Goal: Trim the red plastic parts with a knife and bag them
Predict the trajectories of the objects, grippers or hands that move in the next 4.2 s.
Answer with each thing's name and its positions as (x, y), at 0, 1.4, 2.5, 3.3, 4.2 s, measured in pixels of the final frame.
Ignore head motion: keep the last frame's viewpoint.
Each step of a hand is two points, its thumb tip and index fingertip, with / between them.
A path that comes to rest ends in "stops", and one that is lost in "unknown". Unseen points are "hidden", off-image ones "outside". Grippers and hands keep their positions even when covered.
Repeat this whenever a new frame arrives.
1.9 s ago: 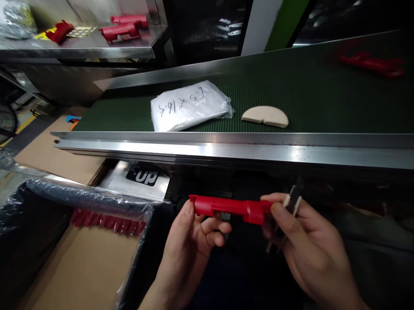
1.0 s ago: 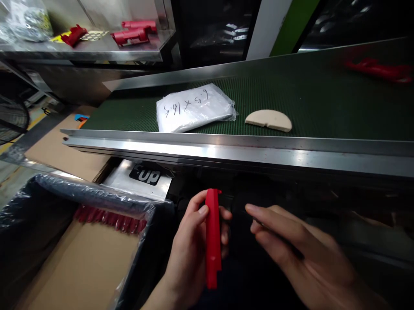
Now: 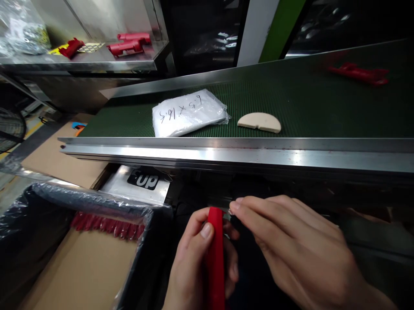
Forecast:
red plastic shell: (217, 261) (220, 265) (199, 234) (218, 273) (224, 293)
cream-handled craft knife: (231, 212) (281, 246) (268, 286) (279, 236) (276, 239)
left hand: (209, 220)/(225, 221) (215, 219)/(228, 220) (193, 197)/(205, 194) (248, 255)/(223, 232) (229, 253)/(250, 258)
right hand: (263, 229)/(235, 210) (270, 251)/(238, 235) (275, 285)/(240, 277) (278, 249)/(246, 231) (273, 250)/(246, 235)

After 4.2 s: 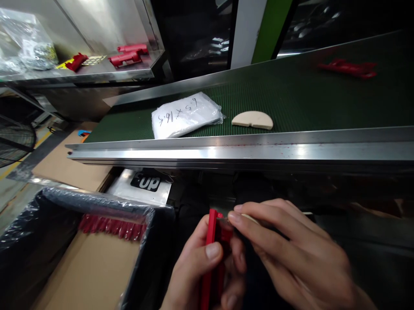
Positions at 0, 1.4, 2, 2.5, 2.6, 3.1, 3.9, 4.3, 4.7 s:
red plastic shell: (213, 271) (217, 277) (222, 273) (222, 278) (223, 277) (227, 277) (266, 92) (290, 99) (290, 99)
red plastic shell: (348, 69) (348, 69) (348, 69) (348, 69) (348, 69) (348, 69) (348, 69) (351, 58) (393, 31)
left hand: (218, 238)/(238, 242) (215, 240)/(236, 242) (218, 236)/(241, 236) (218, 234)/(243, 251) (221, 233)/(253, 288) (221, 234)/(247, 267) (288, 94)/(294, 81) (347, 66)/(364, 44) (372, 43)/outside
right hand: (261, 235)/(234, 221) (263, 239)/(236, 230) (266, 234)/(239, 229) (272, 229)/(247, 220) (266, 239)/(238, 229) (271, 236)/(244, 227) unknown

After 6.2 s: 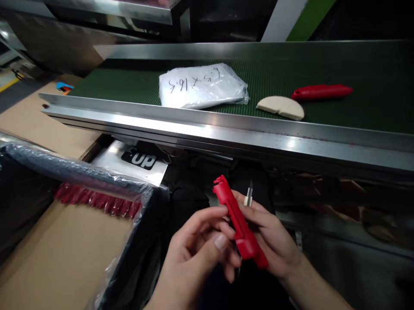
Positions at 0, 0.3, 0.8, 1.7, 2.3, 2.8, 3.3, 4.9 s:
red plastic shell: (240, 222) (235, 216) (235, 216) (234, 254) (231, 254) (231, 255) (226, 247) (224, 234)
cream-handled craft knife: (246, 207) (251, 217) (267, 216) (270, 204) (255, 208) (254, 208) (251, 222) (258, 251)
left hand: (229, 234)/(229, 212) (222, 222)/(225, 205) (227, 219)/(230, 208) (245, 221)/(242, 213) (241, 216)/(237, 210) (239, 216)/(238, 212) (227, 204)/(235, 203) (206, 192)/(223, 190)
right hand: (235, 202)/(223, 194) (239, 193)/(229, 188) (249, 197)/(238, 191) (279, 217)/(266, 200) (282, 231)/(261, 210) (280, 229)/(260, 211) (283, 245)/(253, 225) (233, 265)/(231, 250)

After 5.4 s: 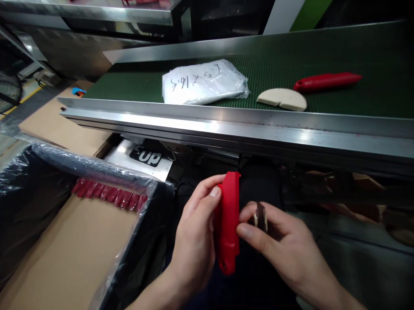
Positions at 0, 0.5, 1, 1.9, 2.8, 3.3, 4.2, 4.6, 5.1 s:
red plastic shell: (228, 222) (234, 220) (240, 226) (236, 222) (233, 229) (236, 233) (244, 247) (232, 252) (229, 258)
cream-handled craft knife: (261, 219) (259, 218) (260, 203) (258, 195) (284, 200) (289, 200) (282, 200) (288, 209) (288, 205)
left hand: (219, 185)/(228, 179) (224, 193)/(227, 177) (220, 192)/(233, 179) unknown
right hand: (236, 226)/(238, 230) (247, 209)/(239, 210) (251, 189)/(244, 193) (238, 194)/(241, 208) (276, 211)/(262, 192) (278, 199)/(266, 183) (277, 213)/(267, 197) (283, 221)/(267, 208) (284, 227)/(260, 213)

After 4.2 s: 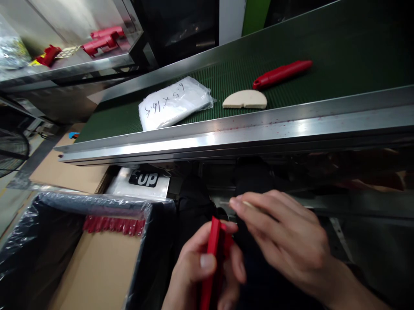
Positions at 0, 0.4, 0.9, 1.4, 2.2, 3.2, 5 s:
red plastic shell: (213, 266) (210, 271) (209, 278) (207, 283) (209, 289) (189, 226) hidden
cream-handled craft knife: (252, 207) (256, 216) (259, 211) (259, 214) (264, 221) (235, 262) hidden
left hand: (214, 249)/(235, 230) (203, 233)/(239, 239) (202, 244)/(228, 254) (201, 249)/(221, 258) (204, 248)/(235, 262) (175, 198)/(191, 182) unknown
right hand: (252, 220)/(234, 207) (256, 228)/(232, 220) (260, 233)/(229, 226) (261, 237)/(230, 233) (263, 240)/(235, 234) (226, 270)/(205, 268) (180, 87)/(188, 89)

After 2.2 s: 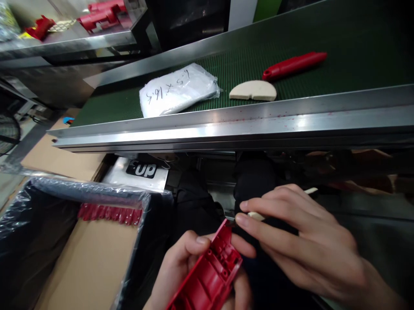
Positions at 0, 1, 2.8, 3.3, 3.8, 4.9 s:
red plastic shell: (208, 276) (190, 214) hidden (157, 203) (182, 221) (231, 200)
cream-handled craft knife: (265, 213) (234, 251) hidden (318, 88) stops
small clear plastic bag: hidden hidden (188, 81) (166, 165) (199, 199) (213, 193)
left hand: (204, 237)/(235, 251) (176, 186)/(194, 171) unknown
right hand: (265, 231)/(239, 223) (227, 258)/(206, 255) (185, 72)/(193, 75) (162, 161)/(168, 162) (202, 204)/(210, 209) (266, 231)/(250, 221)

